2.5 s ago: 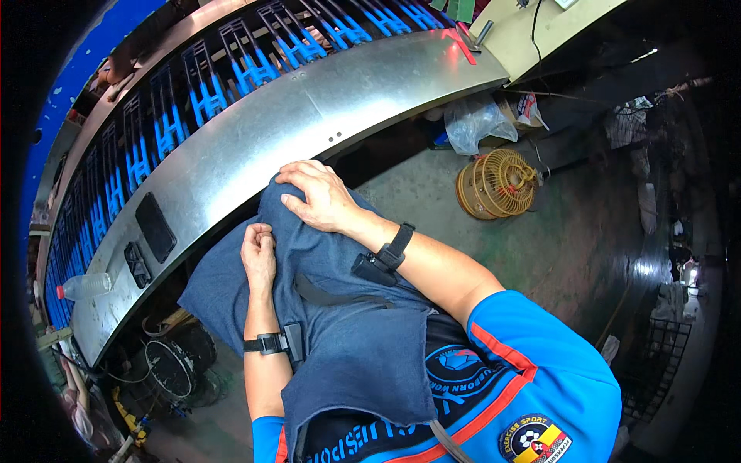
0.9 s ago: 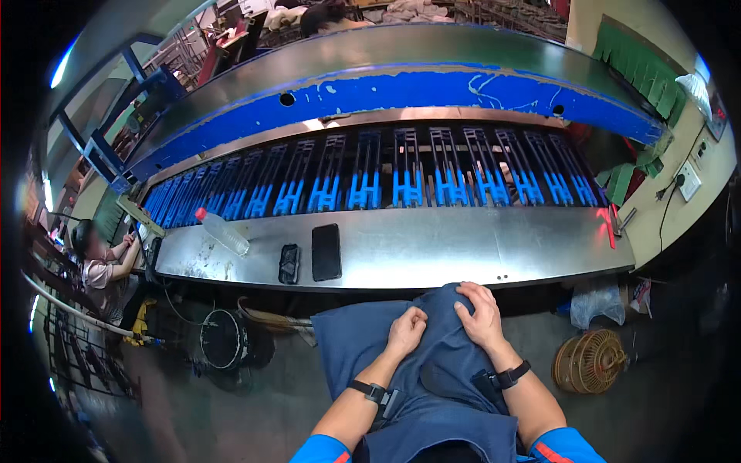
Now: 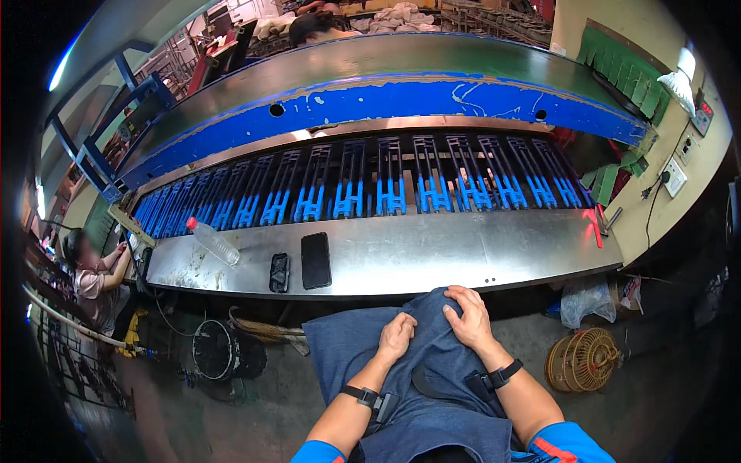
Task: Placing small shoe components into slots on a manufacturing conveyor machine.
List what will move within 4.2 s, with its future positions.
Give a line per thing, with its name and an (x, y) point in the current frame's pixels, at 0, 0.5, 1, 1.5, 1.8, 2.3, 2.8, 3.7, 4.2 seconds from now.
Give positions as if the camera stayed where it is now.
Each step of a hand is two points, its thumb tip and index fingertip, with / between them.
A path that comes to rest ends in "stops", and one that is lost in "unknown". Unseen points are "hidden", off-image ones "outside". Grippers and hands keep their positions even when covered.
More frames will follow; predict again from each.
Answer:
left hand: (409, 319)/(414, 324) (413, 319)/(416, 324) (417, 320)/(415, 329) (424, 324)/(412, 334) (424, 323)/(411, 335) (422, 319)/(415, 332) (423, 317)/(415, 332) (432, 319)/(424, 329) (433, 320)/(425, 329)

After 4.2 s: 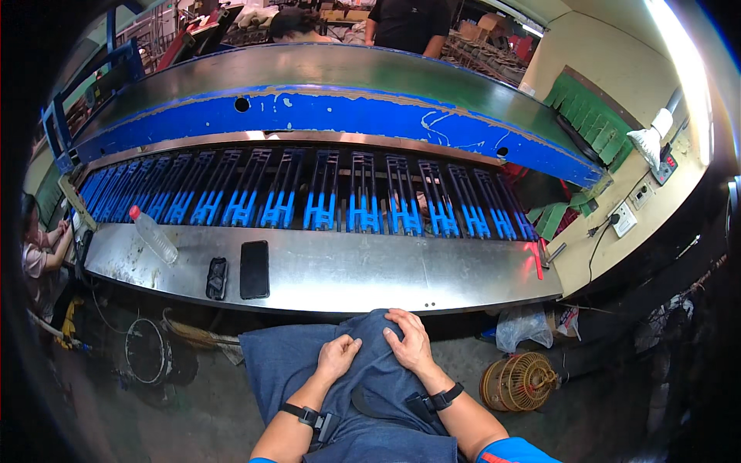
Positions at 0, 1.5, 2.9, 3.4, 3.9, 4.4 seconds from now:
left hand: (360, 341)/(351, 350) (367, 344)/(358, 348) (373, 256)/(379, 261) (374, 237)/(379, 241) (382, 243)/(386, 239) (381, 242)/(386, 242)

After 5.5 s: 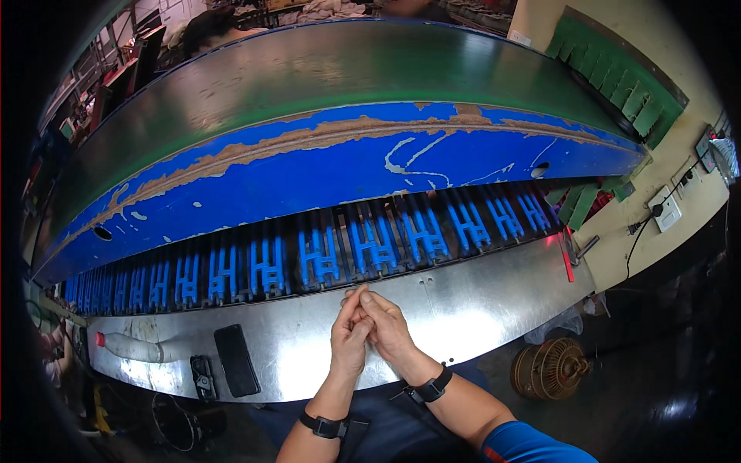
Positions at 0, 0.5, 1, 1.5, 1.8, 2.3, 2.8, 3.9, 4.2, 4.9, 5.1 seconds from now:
right hand: (367, 294)/(349, 294) (368, 293)/(360, 291) (372, 293)/(365, 289) (376, 291)/(371, 283) (375, 296)/(374, 284) (362, 293)/(360, 285) (360, 298)/(357, 288) (366, 296)/(366, 287) (372, 294)/(372, 282) stops

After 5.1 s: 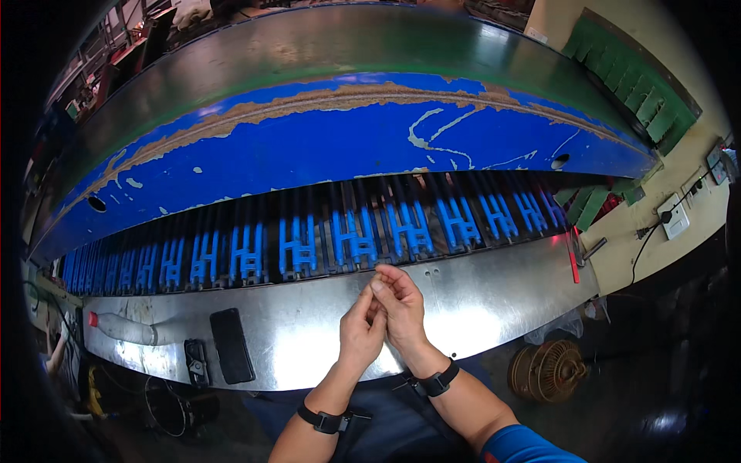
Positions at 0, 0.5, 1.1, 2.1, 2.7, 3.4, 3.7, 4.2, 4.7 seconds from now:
right hand: (376, 282)/(378, 268) (376, 283)/(378, 269) (375, 284)/(376, 275) (367, 284)/(364, 275) (371, 282)/(369, 272) (372, 282)/(370, 270) (372, 283)/(370, 270) (373, 279)/(365, 279) (371, 284)/(364, 283)

